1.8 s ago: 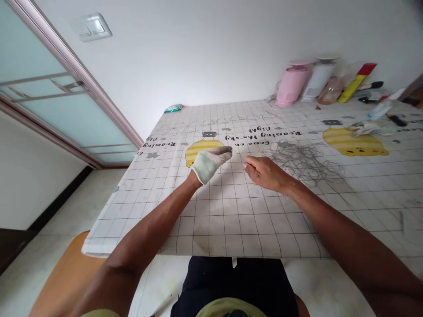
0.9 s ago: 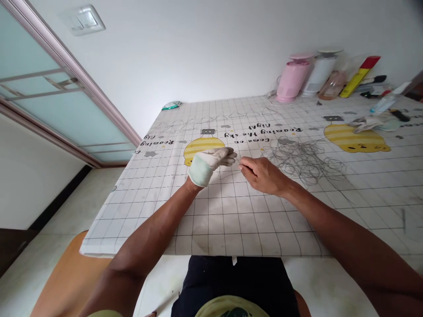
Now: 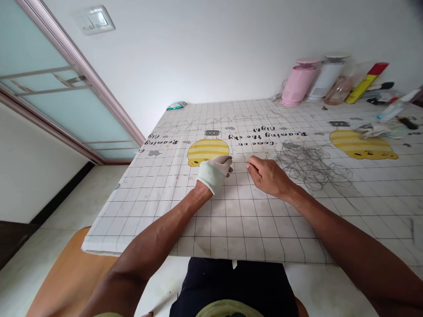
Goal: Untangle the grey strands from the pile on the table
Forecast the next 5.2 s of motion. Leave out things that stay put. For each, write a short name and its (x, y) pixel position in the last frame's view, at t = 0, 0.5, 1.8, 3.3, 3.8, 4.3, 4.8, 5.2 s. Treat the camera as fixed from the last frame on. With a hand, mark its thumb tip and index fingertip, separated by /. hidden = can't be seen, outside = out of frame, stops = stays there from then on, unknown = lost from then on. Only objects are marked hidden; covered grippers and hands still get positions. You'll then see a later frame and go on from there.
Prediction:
left hand: (230, 158)/(235, 160) (232, 157)/(235, 156) (237, 162)/(240, 166) (246, 165)/(240, 173) (238, 159)/(240, 164) (235, 155)/(237, 157) (235, 156)/(237, 159) (231, 154)/(234, 158)
right hand: (248, 165)/(258, 171) (247, 165)/(257, 172) (249, 160)/(257, 170) (252, 158)/(244, 160) (249, 158)/(249, 159) (242, 169)/(238, 169) (244, 167)/(240, 168) (248, 162)/(244, 162)

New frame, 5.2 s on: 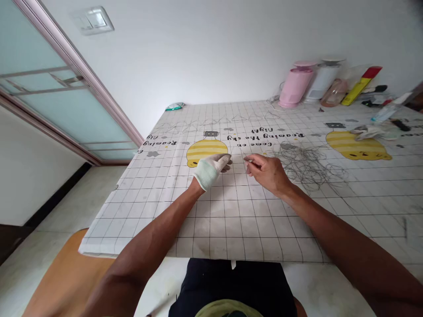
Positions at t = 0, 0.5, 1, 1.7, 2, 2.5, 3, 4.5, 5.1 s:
thin grey strand: (238, 158) (241, 159) (238, 161) (242, 152) (222, 136) (225, 126) hidden hidden hidden
thin grey strand: hidden hidden hidden hidden hidden hidden hidden (296, 206) (270, 231)
left hand: (230, 156)/(233, 159) (230, 164)/(235, 161) (228, 160)/(232, 159) (222, 161)/(226, 170) (235, 169)/(235, 174) (237, 171)/(236, 179) (237, 171)/(235, 180) (233, 169)/(229, 179) (234, 170)/(230, 179)
right hand: (247, 163)/(243, 163) (248, 161)/(245, 162) (245, 165)/(241, 166) (246, 153)/(246, 155) (225, 138)/(226, 139) (227, 128)/(228, 128) unknown

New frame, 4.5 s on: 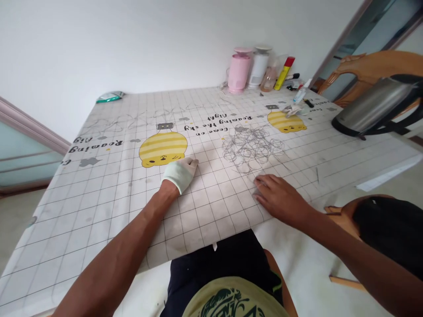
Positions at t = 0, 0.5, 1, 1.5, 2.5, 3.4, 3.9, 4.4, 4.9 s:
thin grey strand: (253, 180) (237, 208) (239, 210) (202, 165) (199, 157) (202, 158) (202, 155) (201, 151) (199, 152)
left hand: (195, 160)/(194, 171) (196, 161)/(194, 171) (197, 161)/(196, 171) (198, 153)/(202, 162) (195, 155)/(200, 161) (200, 160)/(206, 166) (195, 160)/(202, 164) (189, 155)/(195, 155) (188, 154)/(195, 154)
right hand: (256, 194)/(254, 186) (243, 229)/(239, 217) (248, 220)/(239, 216) (212, 169)/(209, 174) (199, 158)/(200, 159) (206, 149)/(203, 151) (206, 151)/(203, 151) (212, 152)/(207, 150) (211, 154)/(205, 153)

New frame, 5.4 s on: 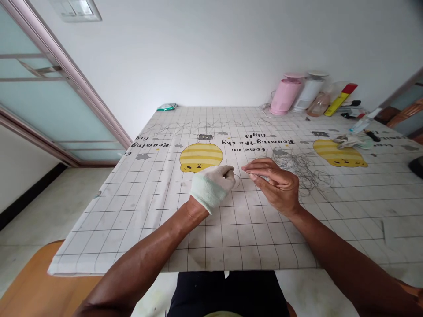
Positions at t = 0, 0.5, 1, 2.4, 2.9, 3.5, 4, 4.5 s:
thin grey strand: (238, 172) (236, 170) (236, 176) (250, 167) (240, 175) (226, 157) (240, 168) (246, 170)
left hand: (227, 171)/(233, 170) (228, 167)/(234, 168) (230, 166)/(233, 164) (228, 180)/(237, 172) (228, 178)/(224, 185) (213, 149)/(218, 151) (229, 162)/(231, 167) (239, 172)/(242, 174)
right hand: (252, 176)/(246, 174) (246, 181)/(241, 169) (240, 179)/(237, 182) (254, 165)/(252, 173) (250, 168)/(248, 175) (253, 165)/(250, 172) (252, 167)/(248, 170) (255, 164)/(254, 170)

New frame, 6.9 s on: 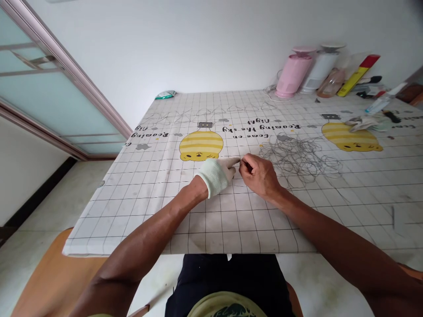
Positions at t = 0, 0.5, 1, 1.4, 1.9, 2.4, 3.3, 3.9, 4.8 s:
thin grey strand: (240, 161) (238, 162) (241, 159) (253, 153) (241, 155) (237, 154) (237, 155) (235, 156) (234, 162)
right hand: (245, 165)/(249, 171) (244, 164)/(247, 171) (247, 159)/(251, 167) (261, 145)/(263, 155) (248, 156)/(247, 159) (244, 161)/(237, 158) (246, 162)/(239, 158) (244, 163)/(236, 161) (240, 171)/(233, 172)

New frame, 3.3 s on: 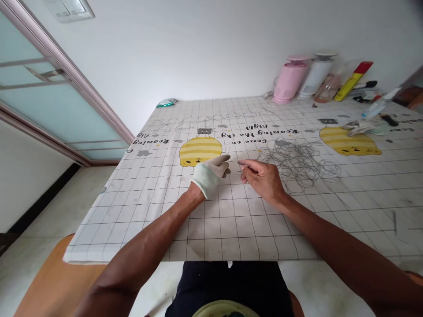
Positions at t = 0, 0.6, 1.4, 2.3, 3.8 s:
left hand: (226, 164)/(231, 159) (223, 163)/(230, 158) (230, 160)/(230, 167) (222, 157)/(229, 160) (232, 172)/(232, 179)
right hand: (243, 167)/(237, 164) (241, 169)/(234, 167) (238, 176)/(231, 178) (246, 161)/(242, 164) (242, 163)/(240, 166)

